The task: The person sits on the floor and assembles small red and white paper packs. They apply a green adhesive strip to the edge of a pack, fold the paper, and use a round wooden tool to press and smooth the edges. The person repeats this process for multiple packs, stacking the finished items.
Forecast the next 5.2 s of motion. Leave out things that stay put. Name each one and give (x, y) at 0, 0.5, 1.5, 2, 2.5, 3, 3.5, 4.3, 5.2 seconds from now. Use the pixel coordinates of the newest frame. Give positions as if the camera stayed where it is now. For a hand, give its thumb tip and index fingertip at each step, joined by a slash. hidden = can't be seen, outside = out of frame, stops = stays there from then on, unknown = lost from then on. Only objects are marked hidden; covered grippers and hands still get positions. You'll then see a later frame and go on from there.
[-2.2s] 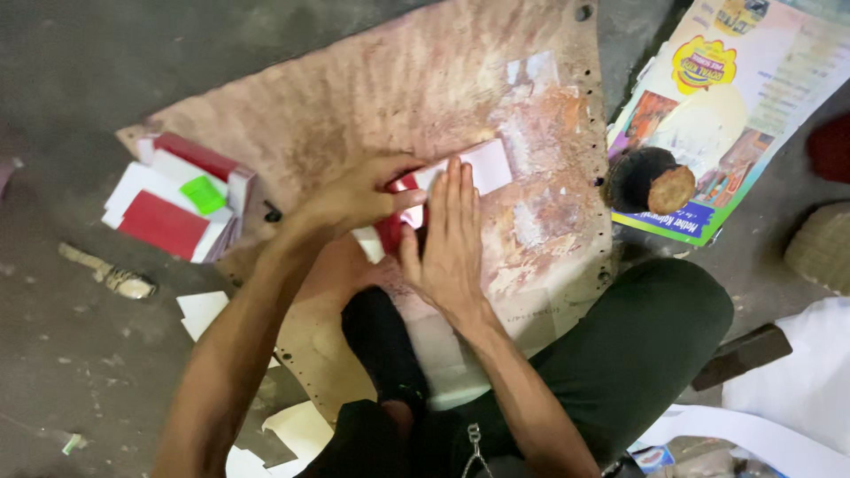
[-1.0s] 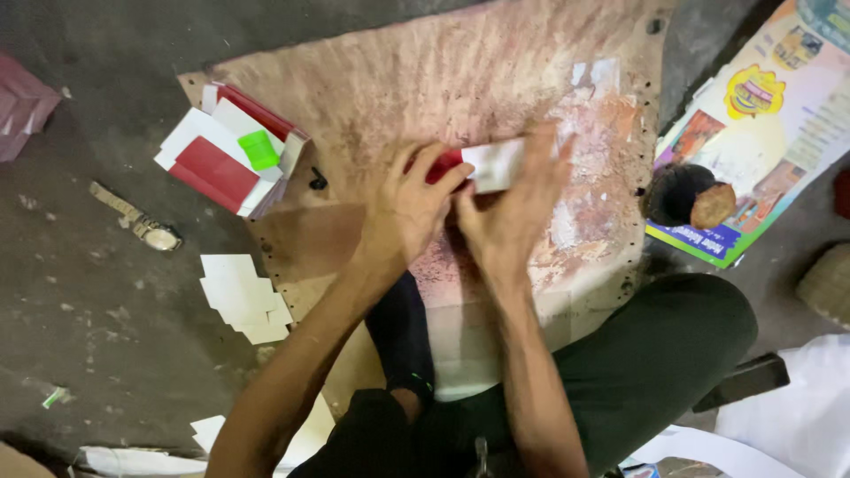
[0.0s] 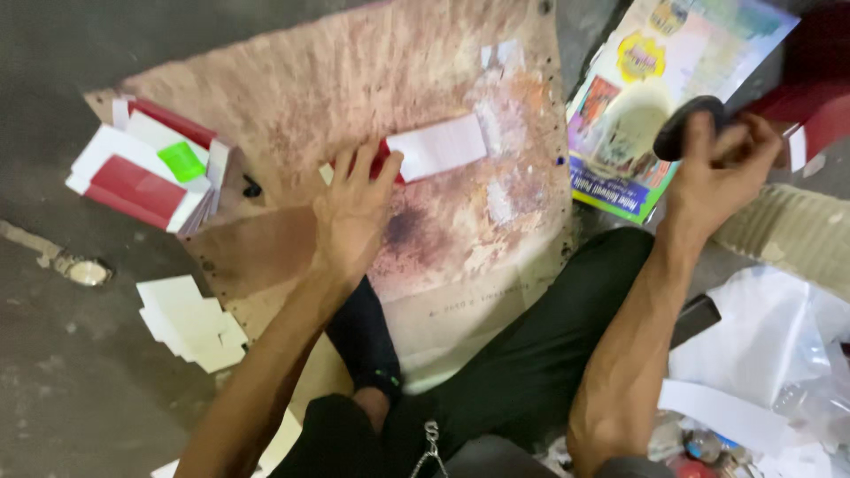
round wooden pressing tool with dark base: (704, 133) (614, 130) (424, 134) (491, 137) (399, 110) (482, 96) (482, 146) (410, 136) (580, 103)
long red and white paper pack: (405, 155) (386, 149) (384, 153) (394, 157) (379, 158) (394, 147) (399, 142) (374, 162) (416, 161)
left hand: (377, 190)/(390, 151) (378, 199)/(379, 151) (397, 182)/(356, 124) (396, 179)/(362, 128) (389, 184)/(351, 125) (394, 179)/(353, 122) (390, 177)/(357, 121) (388, 179)/(349, 114) (371, 175)/(369, 142)
right hand: (689, 110)/(720, 107) (604, 148)/(632, 138) (416, 163)/(439, 114) (492, 158)/(502, 105) (394, 138)/(413, 88) (480, 123)/(500, 79) (462, 147)/(479, 108) (402, 145)/(434, 93) (413, 200)/(466, 129)

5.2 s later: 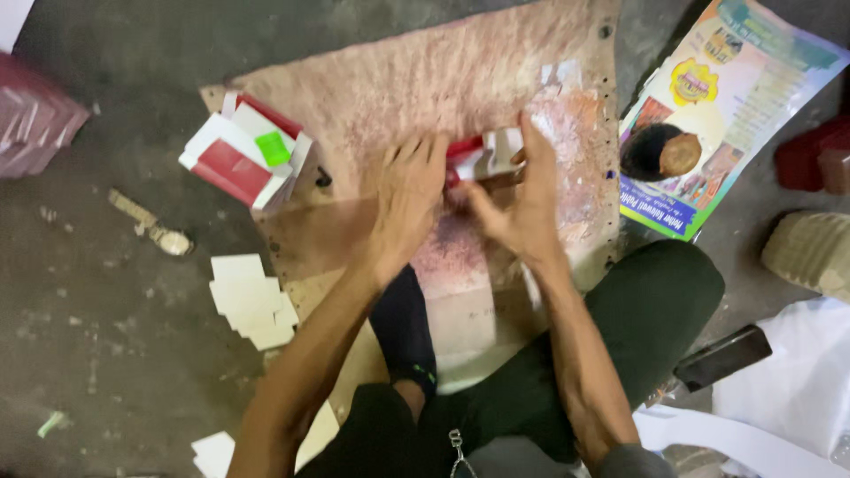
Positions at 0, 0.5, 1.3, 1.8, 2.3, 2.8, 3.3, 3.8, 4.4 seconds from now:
long red and white paper pack: (475, 155) (522, 163) (678, 121) (365, 35) outside outside hidden hidden hidden
long red and white paper pack: hidden (463, 137) (445, 148) (249, 87) (167, 81) stops
bunch of red and white paper blanks: (231, 162) (231, 162) (231, 162) (231, 162) (231, 162) (210, 136) (189, 178) (425, 219) (437, 202)
small bright green adhesive piece: (272, 149) (272, 149) (272, 149) (272, 149) (272, 149) (262, 129) (288, 129) (279, 148) (279, 148)
left hand: (434, 165)/(438, 133) (455, 165)/(424, 120) (448, 159)/(449, 121) (252, 54)/(214, 41) (151, 83)/(75, 80) (225, 157)/(205, 158) (215, 203)/(192, 204) (387, 232)/(367, 198) (431, 222)/(424, 191)
right hand: (471, 188)/(527, 123) (535, 177)/(535, 171) (676, 142)/(675, 139) (378, 39)/(375, 30) unknown

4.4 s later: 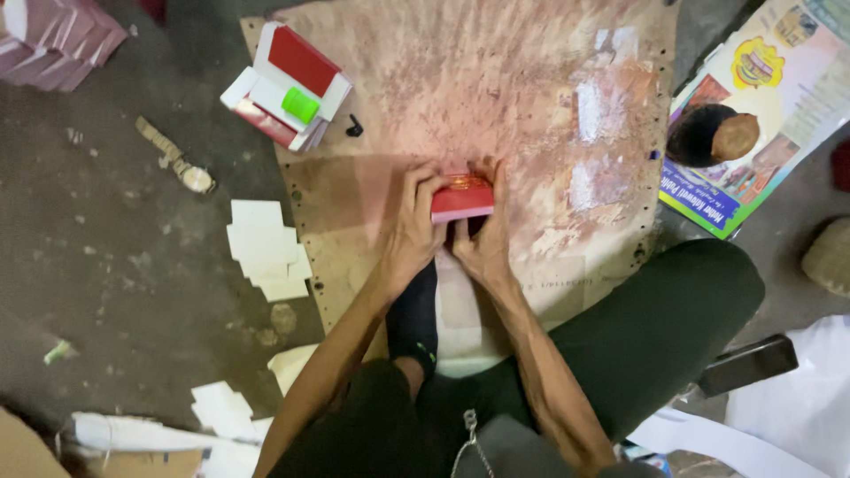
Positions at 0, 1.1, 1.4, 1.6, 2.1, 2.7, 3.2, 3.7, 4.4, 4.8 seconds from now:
bunch of red and white paper blanks: (461, 198) (459, 237) (456, 234) (470, 228) (467, 202) (464, 210) (457, 230) (452, 240) (469, 226) (485, 232)
left hand: (450, 218)/(448, 185) (461, 246)/(459, 237) (452, 244)/(453, 232) (456, 244)/(458, 228) (432, 213)/(453, 182) (448, 208)/(450, 177) (441, 218)/(438, 193) (444, 238)/(446, 220) (461, 250)/(449, 209) (468, 242)/(454, 224)
right hand: (460, 212)/(501, 170) (492, 244)/(491, 233) (505, 242)/(505, 233) (501, 239)/(495, 231) (473, 239)/(509, 178) (460, 211)/(505, 162) (456, 223)/(458, 208) (467, 249)/(470, 238) (487, 233)/(491, 229) (493, 230)/(503, 227)

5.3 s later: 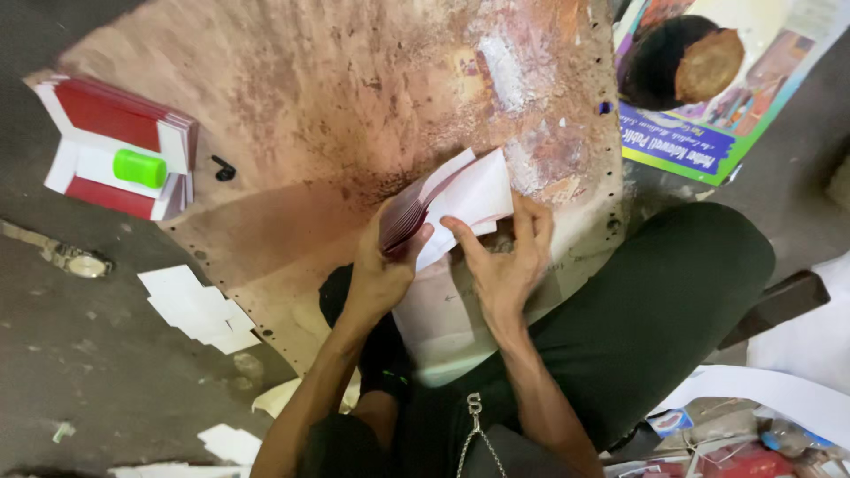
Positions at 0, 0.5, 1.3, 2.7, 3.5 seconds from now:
round wooden pressing tool with dark base: (683, 62) (683, 62) (683, 62) (683, 62) (709, 55)
bunch of red and white paper blanks: (445, 203) (450, 197) (421, 180) (432, 177) (418, 199)
left hand: (426, 229)/(416, 199) (433, 226)/(422, 191) (402, 268)/(428, 231) (426, 229)/(450, 178) (415, 239)/(450, 190)
right hand: (447, 220)/(495, 194) (450, 213)/(471, 195) (446, 204)/(475, 153) (465, 190)/(522, 141) (729, 33)/outside

